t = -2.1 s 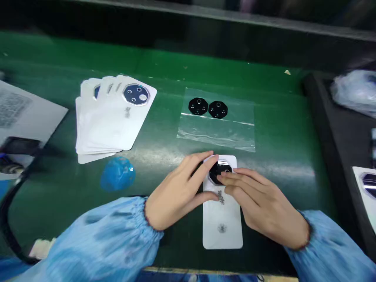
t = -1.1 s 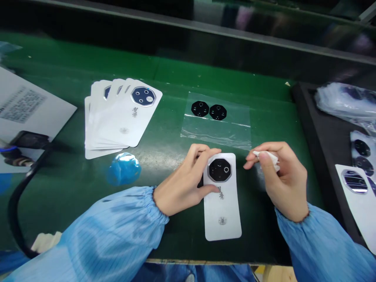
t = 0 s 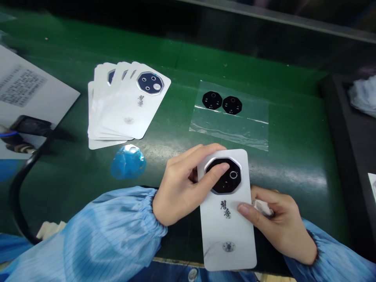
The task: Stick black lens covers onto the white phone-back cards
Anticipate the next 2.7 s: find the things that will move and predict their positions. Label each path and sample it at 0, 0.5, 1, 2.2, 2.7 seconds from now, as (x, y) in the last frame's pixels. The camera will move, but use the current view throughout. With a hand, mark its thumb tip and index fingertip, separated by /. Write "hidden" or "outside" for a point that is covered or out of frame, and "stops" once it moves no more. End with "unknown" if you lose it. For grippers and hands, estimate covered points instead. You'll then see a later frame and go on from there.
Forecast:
left hand: (226, 163)/(228, 157) (217, 158)/(226, 157) (214, 156)/(227, 155) (214, 159)/(225, 154) (218, 161)/(228, 157)

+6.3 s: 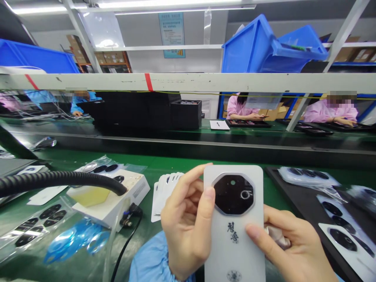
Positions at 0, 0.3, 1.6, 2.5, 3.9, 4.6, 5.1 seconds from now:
white phone-back card with black lens cover: hidden (232, 232) outside (365, 264) stops
white phone-back card: (175, 192) (175, 192) (175, 192) (175, 192) (235, 248) (235, 253) (235, 253)
blue protective film: (186, 182) (186, 182) (186, 182) (186, 182) (230, 225) stops
left hand: (210, 185)/(213, 167) (217, 189)/(208, 162) (257, 209)/(253, 202) (224, 213)/(222, 210) (231, 227)/(227, 213) (230, 216)/(227, 212) (230, 218)/(227, 212)

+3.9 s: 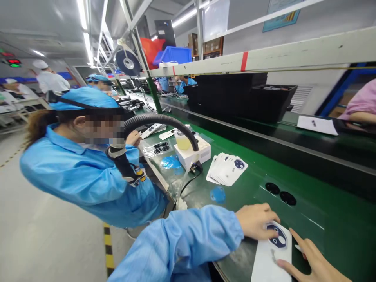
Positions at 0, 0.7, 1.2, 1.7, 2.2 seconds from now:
blue protective film: (277, 236) (273, 235) (273, 235) (274, 235) (258, 250)
left hand: (278, 238)/(277, 222) (279, 228)/(278, 223) (279, 230)/(278, 223) (274, 233)/(273, 231) (246, 229)/(248, 236)

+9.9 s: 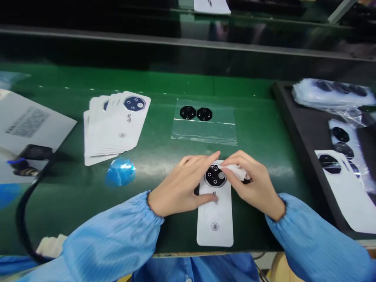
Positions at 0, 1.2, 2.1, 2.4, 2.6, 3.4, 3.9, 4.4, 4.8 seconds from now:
small white wipe cloth: (236, 172) (236, 175) (233, 184) (235, 184) (237, 184) (253, 172) (222, 198) (229, 199) (229, 199)
left hand: (217, 196)/(221, 152) (221, 196)/(216, 152) (217, 196)/(216, 153) (218, 195)/(217, 153) (218, 197)/(217, 154) (221, 203)/(213, 151) (201, 185)/(207, 147) (185, 135)/(190, 126) (211, 118)/(199, 108)
right hand: (225, 169)/(222, 167) (228, 174)/(220, 172) (227, 182)/(221, 181) (226, 184)/(216, 182) (229, 180)/(221, 178) (244, 168)/(240, 166) (230, 195)/(220, 195) (234, 186)/(224, 171) (225, 134)/(223, 118)

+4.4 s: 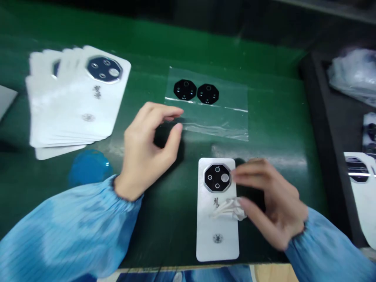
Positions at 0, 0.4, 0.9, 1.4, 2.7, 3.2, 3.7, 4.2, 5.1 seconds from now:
black octagonal lens cover: (208, 94) (208, 94) (212, 92) (212, 92) (220, 176) stops
left hand: (179, 124)/(187, 112) (217, 101)/(202, 84) (216, 102)/(204, 80) (220, 99)/(209, 86) (219, 191)/(226, 156) (220, 193)/(230, 157) (219, 189)/(230, 154) (217, 189)/(229, 151) (219, 188)/(231, 153)
right hand: (243, 199)/(234, 182) (236, 125)/(236, 101) (235, 126)/(235, 107) (236, 127)/(238, 107) (237, 192)/(229, 160) (236, 189)/(227, 160) (236, 190)/(227, 162) (236, 191)/(226, 164) (236, 190)/(224, 176)

